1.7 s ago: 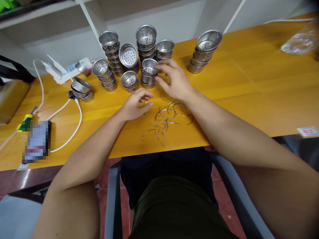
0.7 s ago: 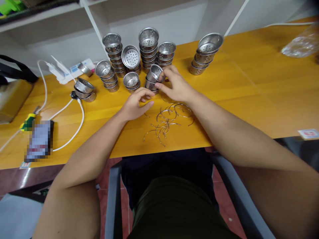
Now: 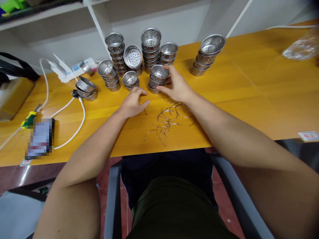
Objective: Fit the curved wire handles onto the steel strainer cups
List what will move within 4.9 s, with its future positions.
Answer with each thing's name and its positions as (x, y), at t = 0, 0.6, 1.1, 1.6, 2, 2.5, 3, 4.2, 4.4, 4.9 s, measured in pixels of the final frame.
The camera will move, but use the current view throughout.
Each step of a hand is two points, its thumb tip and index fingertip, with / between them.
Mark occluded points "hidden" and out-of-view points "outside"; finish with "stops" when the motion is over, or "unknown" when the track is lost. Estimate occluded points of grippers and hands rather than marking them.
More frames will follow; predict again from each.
short stack of steel strainer cups: (158, 78) (158, 74) (150, 72) stops
steel strainer cup: (169, 50) (169, 50) (169, 50) (170, 52) (167, 60) (160, 84) (173, 72) (192, 80) (195, 81) (203, 79)
steel strainer cup: hidden hidden hidden hidden hidden (151, 89) (160, 75) (172, 80) stops
steel strainer cup: hidden hidden hidden hidden hidden (145, 94) (147, 91) (143, 85) (144, 85) (149, 89)
steel strainer cup: hidden hidden hidden hidden hidden (142, 99) (140, 98) (135, 95) (136, 95) (138, 97)
left hand: (147, 103)/(146, 95) (141, 90)/(137, 80) (140, 91)/(137, 79) (142, 92)/(138, 80) (155, 97)/(144, 72) (156, 107)/(149, 86) (155, 106)/(148, 84) (150, 99)/(140, 76) (152, 99)/(141, 76) (154, 104)/(147, 80)
right hand: (152, 91)/(156, 70) (154, 89)/(156, 73) (166, 69)/(175, 51) (157, 67)/(169, 56) unknown

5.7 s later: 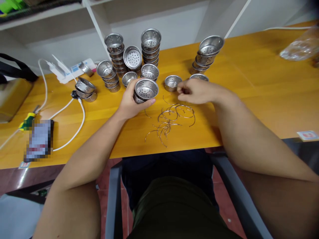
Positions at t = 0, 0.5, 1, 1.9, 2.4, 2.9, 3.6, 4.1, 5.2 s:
steel strainer cup: (146, 90) (144, 89) (147, 90) (155, 94) (155, 94) (156, 95) (150, 94) (149, 93) (149, 90)
steel strainer cup: (138, 100) (137, 99) (138, 99) (146, 105) (147, 106) (148, 106) (144, 104) (144, 103) (141, 100)
curved wire handle: (178, 92) (166, 92) (165, 90) (160, 86) (159, 88) (157, 88) (150, 98) (149, 98) hidden
left hand: (155, 104)/(146, 80) (154, 103)/(144, 81) (153, 105)/(141, 79) (160, 111)/(154, 84) (163, 110)/(153, 85) (164, 112)/(155, 86) (159, 109)/(152, 87) (157, 106)/(150, 86) (153, 104)/(147, 83)
right hand: (177, 98)/(179, 98) (164, 89)/(167, 89) (163, 84)/(163, 86) (155, 89)/(156, 89) (153, 88)/(156, 89) (152, 90)/(156, 89) (151, 104)/(157, 99) (151, 103)/(155, 95) (166, 86)/(161, 72)

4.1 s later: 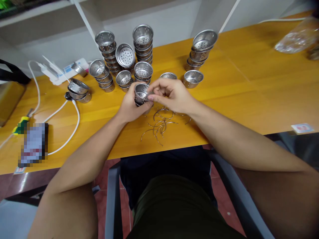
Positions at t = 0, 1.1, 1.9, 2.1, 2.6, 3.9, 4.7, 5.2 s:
steel strainer cup: (168, 76) (166, 80) (189, 85) stops
steel strainer cup: (142, 92) (142, 90) (150, 85) (153, 86) (165, 75) (162, 76) stops
steel strainer cup: (139, 103) (136, 99) (136, 98) (138, 98) (145, 99) (139, 93) (145, 99) (147, 102)
curved wire handle: hidden hidden hidden hidden hidden (159, 102) (154, 81) (152, 91)
left hand: (152, 105)/(145, 85) (149, 103)/(141, 82) (151, 104)/(140, 80) (153, 106)/(143, 81) (156, 115)/(144, 80) (150, 104)/(136, 78) (155, 115)/(149, 90) (156, 118)/(153, 93)
right hand: (144, 103)/(149, 94) (161, 84)/(156, 70) (161, 84)/(159, 59) (151, 101)/(146, 71) (161, 82)/(164, 65) (162, 106)/(164, 107) (156, 85)/(158, 79) (149, 100)/(151, 95)

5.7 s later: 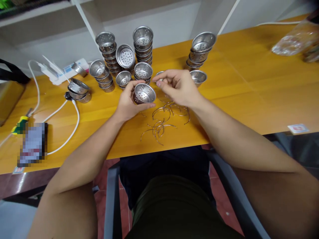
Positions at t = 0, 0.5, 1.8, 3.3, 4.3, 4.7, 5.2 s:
steel strainer cup: (188, 86) (188, 86) (188, 86) (188, 86) (143, 95) stops
steel strainer cup: (145, 94) (146, 94) (143, 95) (163, 73) stops
curved wire handle: (152, 82) (148, 84) (145, 100) hidden hidden hidden hidden
curved wire handle: hidden hidden hidden hidden hidden (165, 104) (163, 95)
left hand: (153, 111)/(143, 85) (157, 109)/(146, 85) (153, 108)/(146, 87) (149, 102)/(141, 80) (154, 109)/(143, 85) stops
right hand: (150, 83)/(154, 83) (147, 85)/(148, 85) (144, 105)/(151, 99) (170, 75)/(168, 68) (168, 98)/(167, 100) (168, 100)/(165, 98) (166, 98)/(163, 98)

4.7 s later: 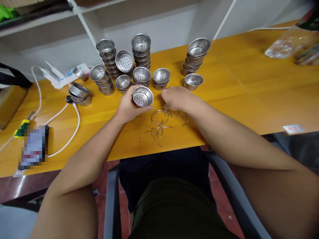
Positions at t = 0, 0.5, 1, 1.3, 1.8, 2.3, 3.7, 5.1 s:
steel strainer cup: (143, 98) (140, 98) (139, 91) (141, 96) (146, 100) (144, 98) (145, 98) (137, 94)
curved wire handle: (164, 106) (162, 97) (158, 88) (160, 93) (157, 92) (155, 91) (146, 95) hidden
left hand: (154, 110)/(144, 88) (152, 110)/(142, 86) (147, 106)/(137, 81) (151, 109)/(142, 85) (152, 115)/(149, 88) (152, 115)/(147, 88) (152, 111)/(144, 91) (145, 108)/(136, 85)
right hand: (166, 102)/(164, 100) (165, 100)/(162, 100) (152, 88)/(160, 90) (155, 91)/(161, 89) (158, 100)/(157, 95) (150, 95)/(156, 92) (145, 95)/(149, 96) (147, 106)/(140, 102)

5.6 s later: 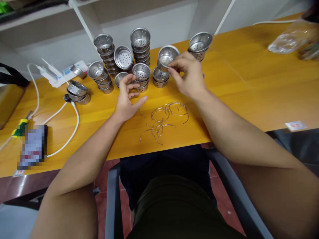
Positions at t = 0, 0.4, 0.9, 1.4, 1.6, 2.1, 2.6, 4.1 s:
steel strainer cup: (189, 82) (186, 84) (184, 86) (146, 98) (139, 94) (137, 92) stops
steel strainer cup: (168, 58) (162, 68) stops
curved wire handle: hidden hidden hidden hidden hidden (154, 107) (164, 97) (155, 82)
left hand: (146, 101)/(132, 76) (145, 102)/(130, 75) (146, 102)/(138, 81) (155, 117)/(146, 83) (151, 109)/(140, 83) (150, 106)/(137, 81) (146, 101)/(133, 80) (149, 105)/(136, 80)
right hand: (161, 73)/(163, 74) (173, 65)/(172, 60) (186, 80)/(191, 79) (147, 97)/(151, 90) (152, 98)/(153, 97) (159, 107)/(158, 109) (161, 99)/(166, 91) (151, 79)/(155, 83)

